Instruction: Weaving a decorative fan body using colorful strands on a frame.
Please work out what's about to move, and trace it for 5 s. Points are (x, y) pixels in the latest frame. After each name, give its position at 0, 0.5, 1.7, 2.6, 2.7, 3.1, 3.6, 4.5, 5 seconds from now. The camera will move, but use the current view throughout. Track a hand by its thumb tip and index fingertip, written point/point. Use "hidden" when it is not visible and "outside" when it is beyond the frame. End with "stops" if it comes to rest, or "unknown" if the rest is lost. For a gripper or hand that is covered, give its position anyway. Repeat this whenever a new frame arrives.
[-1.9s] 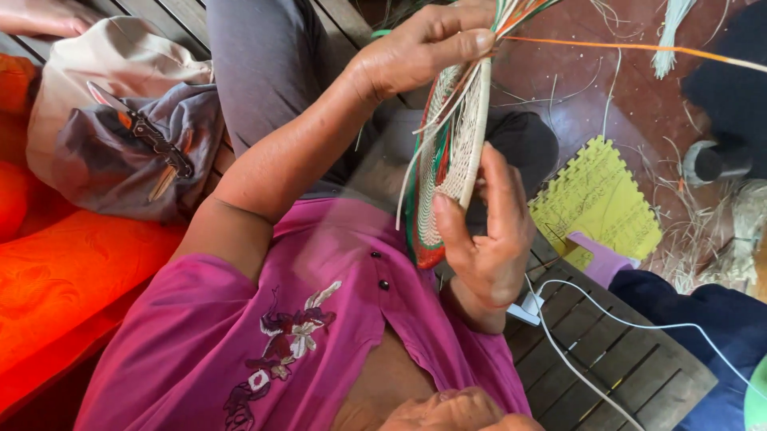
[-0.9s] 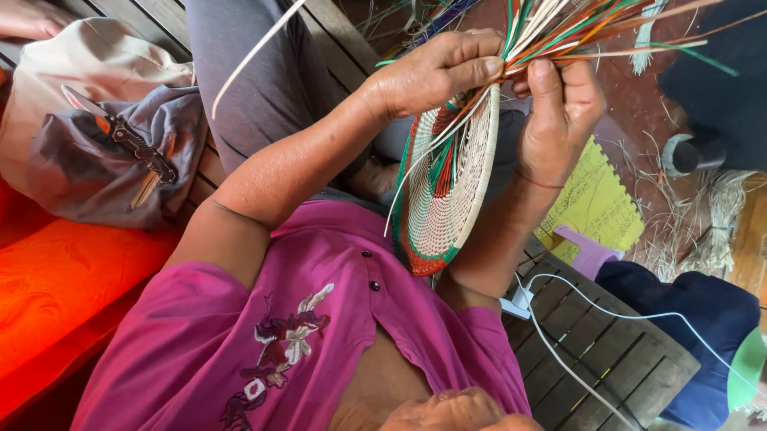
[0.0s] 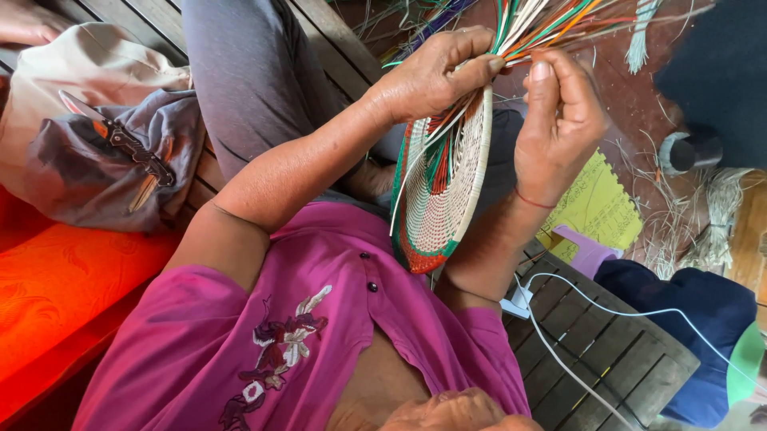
left hand: (492, 67)/(498, 74) (496, 61)/(503, 78) (498, 67)/(507, 75) (491, 70)/(503, 78) (489, 70)/(502, 77) (491, 69)/(510, 66) (490, 65)/(509, 61) (487, 62)/(493, 68) (484, 57)/(488, 69)
right hand: (540, 70)/(534, 54) (550, 56)/(539, 54) (528, 74)/(528, 68) (496, 168)/(494, 150) (529, 105)/(529, 90) (510, 65)/(511, 62) (509, 63)/(508, 60) (527, 58)/(532, 47) (544, 51)/(540, 40)

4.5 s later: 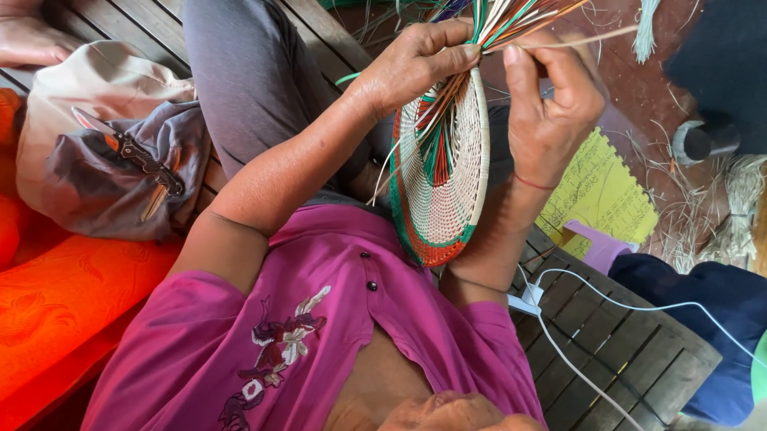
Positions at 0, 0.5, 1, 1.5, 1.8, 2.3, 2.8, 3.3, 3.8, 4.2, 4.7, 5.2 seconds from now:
right hand: (509, 48)/(513, 36) (526, 39)/(522, 28) (501, 44)/(495, 41) (504, 53)/(499, 46) (501, 63)/(500, 56) (519, 47)/(513, 33) (499, 38)/(503, 34) (505, 47)/(505, 35) (508, 119)/(507, 106) (591, 82)/(592, 72) (544, 82)/(584, 65) (478, 88)/(475, 82)

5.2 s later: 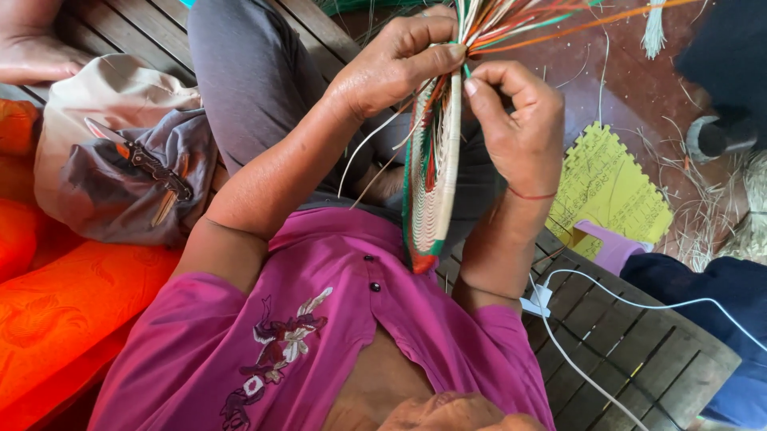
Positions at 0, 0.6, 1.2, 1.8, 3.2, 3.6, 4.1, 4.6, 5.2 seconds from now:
round woven fan with colorful loose strands: (431, 162) (405, 115) (404, 144) (405, 150) (411, 158) (410, 156) (411, 156) (408, 153) (408, 146)
left hand: (457, 56)/(466, 63) outside (481, 39)/(513, 34) (476, 49)/(499, 56) (513, 56)/(525, 62) (504, 56)/(510, 67) (497, 61)/(506, 73) (492, 54)/(513, 58) (487, 51)/(503, 59)
right hand: (472, 90)/(470, 85) (444, 84)/(448, 64) (488, 51)/(493, 22) (452, 101)/(454, 93) (503, 34)/(519, 37) (503, 44)/(513, 50) (548, 50)/(534, 40) (526, 54)/(527, 42) (539, 59)/(540, 49)

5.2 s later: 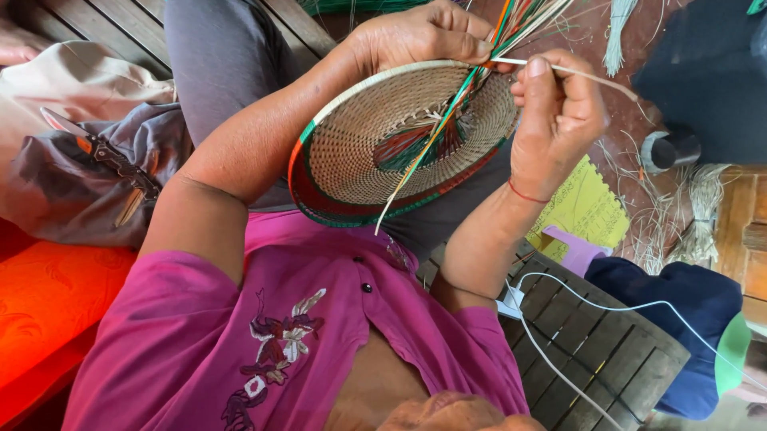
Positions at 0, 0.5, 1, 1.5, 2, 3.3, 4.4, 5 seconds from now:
left hand: (483, 58)/(496, 68) (484, 59)/(502, 65) (485, 60)/(476, 76) (487, 56)/(486, 70) (492, 54)/(489, 69) (484, 50)/(488, 63) (489, 56)/(496, 65) (483, 55)/(495, 60)
right hand: (536, 67)/(536, 57) (510, 77)/(505, 59) (514, 56)/(541, 52) (511, 57)/(512, 47) (513, 48)/(518, 36) (497, 53)/(508, 51) (506, 47)/(517, 45) (514, 51)/(517, 46)

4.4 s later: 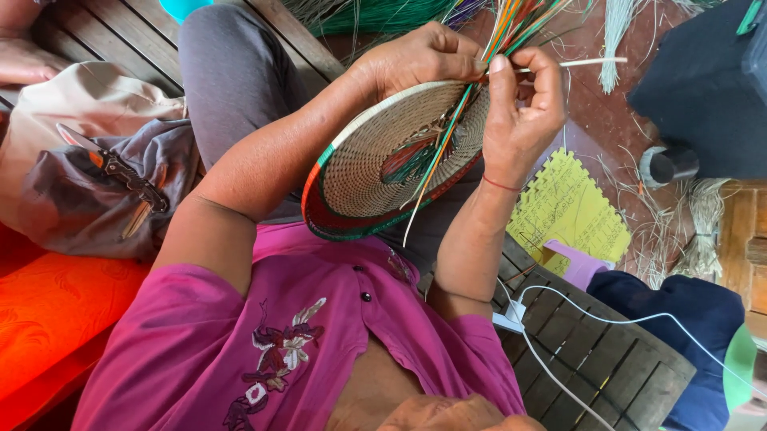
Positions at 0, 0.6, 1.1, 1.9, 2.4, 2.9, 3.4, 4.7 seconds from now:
left hand: (482, 71)/(489, 79) (477, 70)/(489, 74) (472, 69)/(482, 77) (454, 57)/(462, 66) (459, 62)/(467, 69) (460, 64)/(470, 69) (458, 60)/(469, 69) (463, 65)/(470, 69)
right hand: (498, 62)/(508, 60) (505, 66)/(508, 61) (505, 71)/(509, 61) (441, 103)/(446, 95) (515, 142)/(471, 144) (727, 302)/(637, 324) (457, 99)/(471, 74) (472, 79)/(477, 68)

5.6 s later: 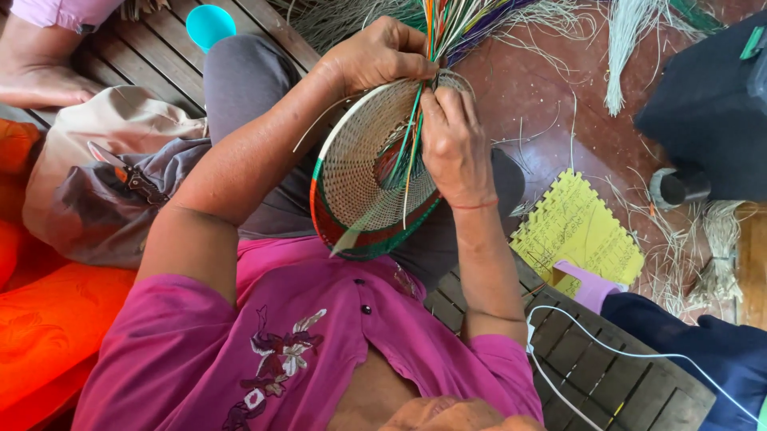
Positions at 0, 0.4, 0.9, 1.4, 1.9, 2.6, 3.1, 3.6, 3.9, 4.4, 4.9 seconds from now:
round woven fan with colorful loose strands: (393, 165) (411, 166) (407, 173) (413, 175) (413, 173) (414, 174) (410, 174) (412, 173) (416, 169) (395, 160) (394, 169)
left hand: (431, 72)/(433, 76) (432, 80)/(452, 74) (458, 104)/(461, 107) (469, 106)/(467, 112) (462, 104)/(472, 104) (462, 100)/(456, 105) (457, 98)/(462, 102) (469, 100)/(455, 112) (460, 95)/(445, 101) (444, 107)/(444, 113) (440, 114)/(443, 110)
right hand: (424, 112)/(423, 87) (427, 137)/(425, 111) (483, 91)/(475, 68) (494, 82)/(491, 72) (489, 83)/(487, 87) (469, 84)/(480, 82) (464, 118)/(468, 111) (430, 157)/(434, 152) (432, 209)/(432, 197) (477, 118)/(477, 103) (461, 99)/(470, 99)

